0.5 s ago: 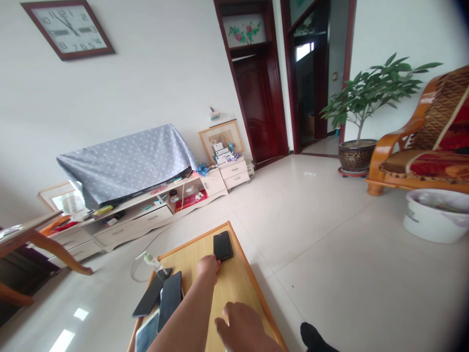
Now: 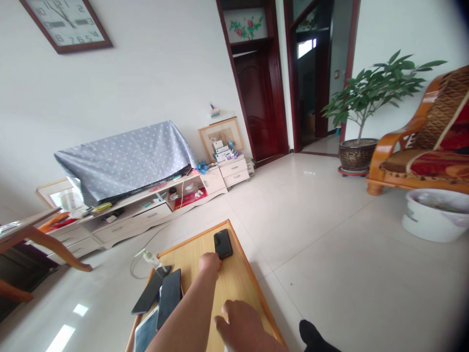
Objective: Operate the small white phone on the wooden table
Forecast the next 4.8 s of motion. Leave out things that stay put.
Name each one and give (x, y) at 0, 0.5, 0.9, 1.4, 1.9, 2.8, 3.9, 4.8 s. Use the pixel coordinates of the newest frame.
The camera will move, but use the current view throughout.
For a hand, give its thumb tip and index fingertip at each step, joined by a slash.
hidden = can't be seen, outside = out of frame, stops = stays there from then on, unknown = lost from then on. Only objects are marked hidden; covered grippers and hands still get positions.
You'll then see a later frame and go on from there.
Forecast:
small white wipe: (227, 348) (228, 350) (219, 330) (217, 349) outside outside outside outside
left hand: (221, 247)/(217, 248) (217, 252)/(214, 254) (202, 324)/(208, 321) outside outside outside outside outside
right hand: (222, 317)/(225, 320) (223, 319)/(226, 320) (225, 327)/(220, 319) outside/(217, 340) outside outside outside outside

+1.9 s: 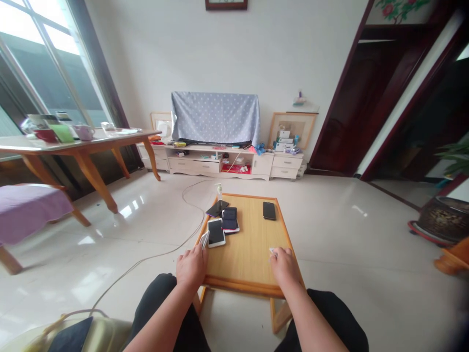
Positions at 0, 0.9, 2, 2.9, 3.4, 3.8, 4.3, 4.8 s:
small white phone: (204, 243) (240, 257) (235, 259) (231, 260) (229, 262) (229, 260) (227, 260) (236, 255)
small white wipe: (273, 252) (272, 258) (241, 261) (235, 257) (235, 250) (236, 247) (231, 249) (218, 256)
left hand: (206, 251)/(204, 251) (235, 266)/(240, 258) (228, 273)/(225, 258) (224, 272)/(220, 251) (223, 272)/(218, 250) (224, 272)/(218, 248) (222, 271)/(219, 250) (217, 268)/(219, 250)
right hand: (275, 255)/(274, 254) (277, 259)/(273, 261) (243, 262)/(240, 260) (234, 262)/(234, 254) (232, 254)/(233, 249) (234, 249)/(235, 245) (231, 257)/(230, 249) (219, 263)/(214, 254)

